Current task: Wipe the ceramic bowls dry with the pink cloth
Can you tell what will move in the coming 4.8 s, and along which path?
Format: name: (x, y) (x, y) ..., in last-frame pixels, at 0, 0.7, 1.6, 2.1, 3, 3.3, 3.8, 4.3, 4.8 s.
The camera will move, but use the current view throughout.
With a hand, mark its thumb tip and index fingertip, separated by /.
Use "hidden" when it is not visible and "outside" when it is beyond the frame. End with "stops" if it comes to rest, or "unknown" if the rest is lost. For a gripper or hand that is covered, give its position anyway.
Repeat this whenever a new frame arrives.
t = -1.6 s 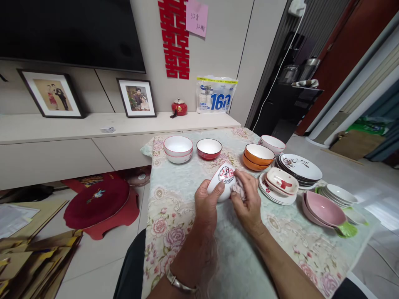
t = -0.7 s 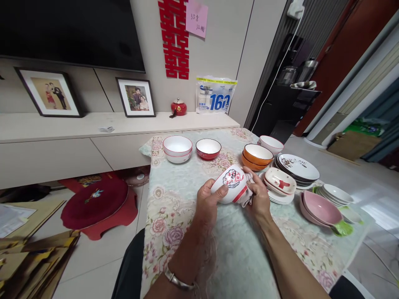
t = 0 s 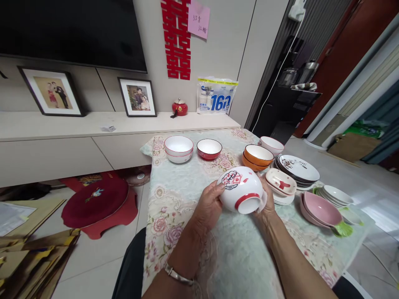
white bowl with red base and pattern: (241, 189) (237, 196) (235, 197) (236, 198) (239, 200) stops
left hand: (225, 184)/(230, 181) (227, 183)/(221, 194) (224, 183)/(217, 195) (225, 184)/(216, 195) (229, 187)/(219, 198) stops
right hand: (256, 173)/(250, 173) (251, 175)/(250, 180) (250, 175)/(246, 181) stops

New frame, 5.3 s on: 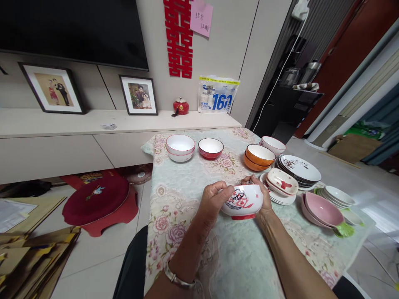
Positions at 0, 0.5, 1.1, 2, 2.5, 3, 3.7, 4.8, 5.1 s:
white bowl with red base and pattern: (243, 201) (240, 199) (237, 199) (237, 192) (232, 191) (233, 188) (225, 181) (237, 192) (242, 198)
pink cloth: hidden hidden (245, 190) (254, 196) (248, 188) (252, 189) (241, 197) (258, 199) (256, 199)
left hand: (234, 187)/(224, 199) (233, 186)/(223, 197) (237, 191)/(231, 200) (229, 181)/(224, 193) (227, 180)/(225, 190) (224, 178)/(221, 189) (215, 174)/(216, 177) (221, 181)/(222, 183) (228, 183)/(223, 192)
right hand: (251, 175)/(247, 180) (252, 175)/(246, 179) (250, 182)/(242, 174) (255, 175)/(246, 173) (245, 188)/(241, 177) (250, 178)/(251, 174) (243, 179)/(242, 184) (255, 175)/(251, 177) unknown

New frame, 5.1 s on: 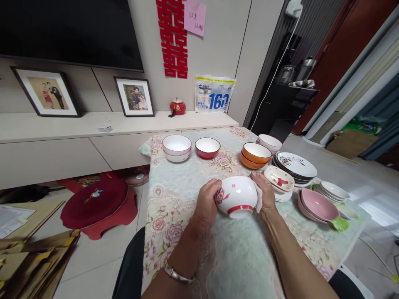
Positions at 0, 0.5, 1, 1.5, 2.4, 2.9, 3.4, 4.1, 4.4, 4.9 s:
white bowl with red base and pattern: (237, 196) (235, 200) (236, 197) (225, 186) (222, 182) (216, 181) stops
pink cloth: (252, 197) (249, 196) (252, 193) (242, 184) (235, 195) (234, 188) (235, 187) (238, 189) (226, 199) (227, 199)
left hand: (223, 182)/(218, 190) (235, 192)/(228, 199) (235, 193)/(229, 200) (222, 179)/(220, 187) (214, 176)/(212, 181) (206, 174)/(209, 173) (211, 174)/(213, 174) (211, 174)/(213, 174) (205, 174)/(206, 175) (207, 174)/(207, 174)

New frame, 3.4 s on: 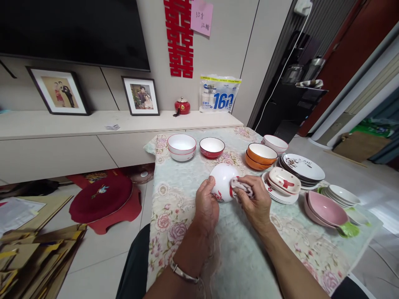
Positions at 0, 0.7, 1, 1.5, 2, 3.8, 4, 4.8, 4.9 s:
white bowl with red base and pattern: (223, 182) (224, 181) (219, 180) (221, 180) (230, 184) (237, 190) (242, 192) (235, 196) (234, 196)
pink cloth: (241, 188) (243, 190) (232, 199) (233, 199) (245, 195) (255, 206) (260, 210) (244, 210) (243, 210)
left hand: (217, 174)/(218, 174) (217, 174)/(218, 174) (211, 173)/(211, 174) (212, 173)/(213, 174) (224, 178)/(222, 183) (219, 181)/(220, 181) (225, 180)/(229, 182) (242, 196)/(239, 199) (243, 197)/(239, 200)
right hand: (237, 186)/(239, 179) (242, 182)/(245, 181) (233, 189)/(233, 189) (234, 189)/(233, 189) (248, 178)/(248, 178) (258, 174)/(251, 174) (261, 174)/(256, 176) (246, 189)/(242, 184) (246, 188)/(241, 184)

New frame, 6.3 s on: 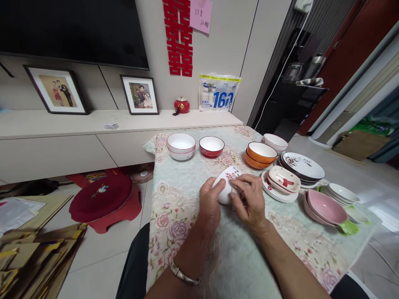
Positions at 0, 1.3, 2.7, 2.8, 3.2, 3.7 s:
pink cloth: (235, 195) (236, 197) (242, 200) (244, 199) (245, 201) (245, 196)
left hand: (227, 179)/(225, 182) (213, 174)/(214, 172) (215, 176)/(218, 170) (215, 176)/(218, 170) (216, 177)/(218, 170) (221, 177)/(221, 175)
right hand: (235, 193)/(231, 181) (241, 183)/(241, 170) (243, 186)/(238, 183) (246, 184)/(240, 182) (246, 185)/(241, 183) (252, 179)/(252, 177)

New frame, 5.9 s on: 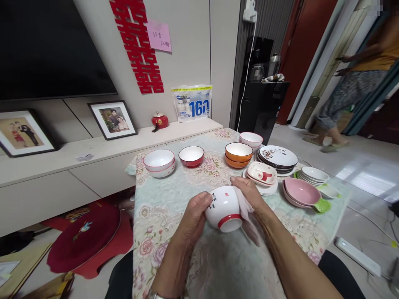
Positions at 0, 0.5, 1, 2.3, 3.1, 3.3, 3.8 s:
white bowl with red base and pattern: (224, 208) (214, 207) (219, 196) (211, 191) (211, 187) (208, 189) (220, 196)
pink cloth: (247, 218) (229, 220) (234, 208) (235, 210) (219, 203) (224, 205) (224, 198)
left hand: (212, 194)/(212, 201) (224, 203)/(213, 211) (210, 191)/(210, 194) (192, 186)/(201, 178) (205, 188)/(205, 183) (203, 189)/(205, 185) (211, 192)/(216, 189)
right hand: (231, 177)/(238, 189) (223, 193)/(218, 193) (235, 178)/(229, 177) (231, 181)/(227, 184) (209, 207)/(210, 204) (224, 189)/(220, 188) (236, 181)/(235, 167)

